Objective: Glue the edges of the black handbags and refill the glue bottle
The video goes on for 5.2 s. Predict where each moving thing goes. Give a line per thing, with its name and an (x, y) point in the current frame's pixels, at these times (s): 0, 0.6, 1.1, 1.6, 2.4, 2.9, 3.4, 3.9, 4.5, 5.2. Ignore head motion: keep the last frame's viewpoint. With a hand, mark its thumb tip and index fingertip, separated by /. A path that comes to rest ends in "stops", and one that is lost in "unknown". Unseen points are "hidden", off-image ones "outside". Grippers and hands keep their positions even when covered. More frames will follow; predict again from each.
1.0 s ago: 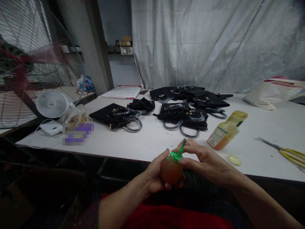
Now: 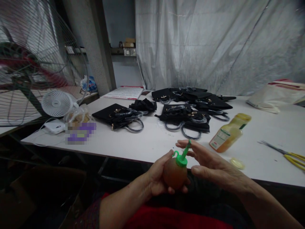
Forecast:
green nozzle cap: (182, 160) (187, 165) (183, 158) (185, 160) (188, 162) (188, 161) (187, 159) (186, 166) (183, 164) (179, 162)
left hand: (170, 149)/(187, 172) (174, 153)/(193, 176) (169, 150)/(187, 170) (175, 149)/(191, 171) (175, 152)/(191, 173) (173, 153)/(188, 170) (172, 152)/(188, 170) (174, 155)/(190, 177) (172, 155)/(189, 176) (169, 153)/(184, 171)
right hand: (191, 166)/(177, 144) (189, 170)/(182, 165) (189, 159)/(179, 148) (189, 166)/(179, 161) (190, 167)/(183, 163) (184, 166)/(187, 164) (182, 161)/(182, 162) (194, 168)/(179, 158) (185, 168)/(176, 161) (178, 165)/(173, 161)

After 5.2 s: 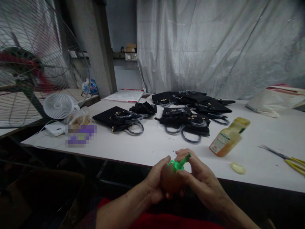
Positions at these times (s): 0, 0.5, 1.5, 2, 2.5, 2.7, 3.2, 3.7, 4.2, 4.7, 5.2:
round amber glue squeeze bottle: (173, 178) (173, 184) (170, 180) (170, 183) (169, 177) (170, 177) (171, 175) (173, 189) (171, 183) (167, 178) (167, 184)
green nozzle cap: (180, 165) (180, 170) (176, 166) (175, 168) (174, 163) (175, 163) (176, 161) (180, 176) (177, 170) (172, 163) (172, 171)
left hand: (169, 156)/(184, 175) (173, 161)/(186, 184) (168, 158)/(182, 179) (172, 160)/(184, 182) (165, 157)/(181, 174) (167, 158)/(183, 174) (165, 156)/(180, 169) (177, 164)/(188, 192) (171, 161)/(185, 181) (163, 158)/(179, 175) (169, 160)/(181, 182)
right hand: (179, 169)/(174, 165) (186, 181)/(172, 161) (185, 165)/(174, 154) (177, 173)/(172, 171) (178, 166)/(171, 151) (176, 169)/(170, 163) (178, 166)/(172, 154) (185, 185)/(169, 173) (178, 174)/(171, 170) (177, 169)/(172, 152) (172, 174)/(167, 173)

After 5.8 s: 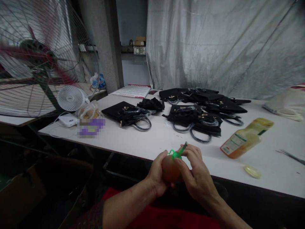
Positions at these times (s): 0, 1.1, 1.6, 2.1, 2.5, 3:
round amber glue squeeze bottle: (171, 168) (170, 175) (169, 170) (170, 170) (170, 170) (167, 164)
green nozzle cap: (178, 155) (177, 164) (174, 157) (176, 157) (176, 157) (168, 149)
left hand: (165, 152)/(177, 163) (170, 157)/(184, 175) (165, 153)/(180, 167) (165, 153)/(178, 164) (165, 154)/(178, 164) (166, 147)/(177, 159)
right hand: (178, 159)/(175, 158) (177, 168)/(174, 165) (174, 159)/(173, 160) (176, 159)/(175, 160) (177, 159)/(176, 161) (190, 158)/(190, 134)

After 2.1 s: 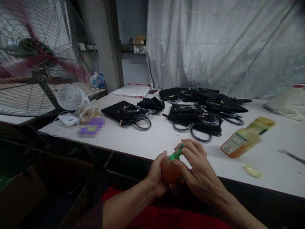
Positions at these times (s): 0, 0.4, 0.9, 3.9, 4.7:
round amber glue squeeze bottle: (170, 169) (170, 170) (167, 163) (277, 167) (281, 170)
green nozzle cap: (176, 156) (176, 156) (168, 148) (296, 159) (297, 161)
right hand: (176, 158)/(175, 159) (177, 158)/(176, 160) (190, 157)/(190, 133) (281, 163)/(292, 164) (283, 202)/(291, 195)

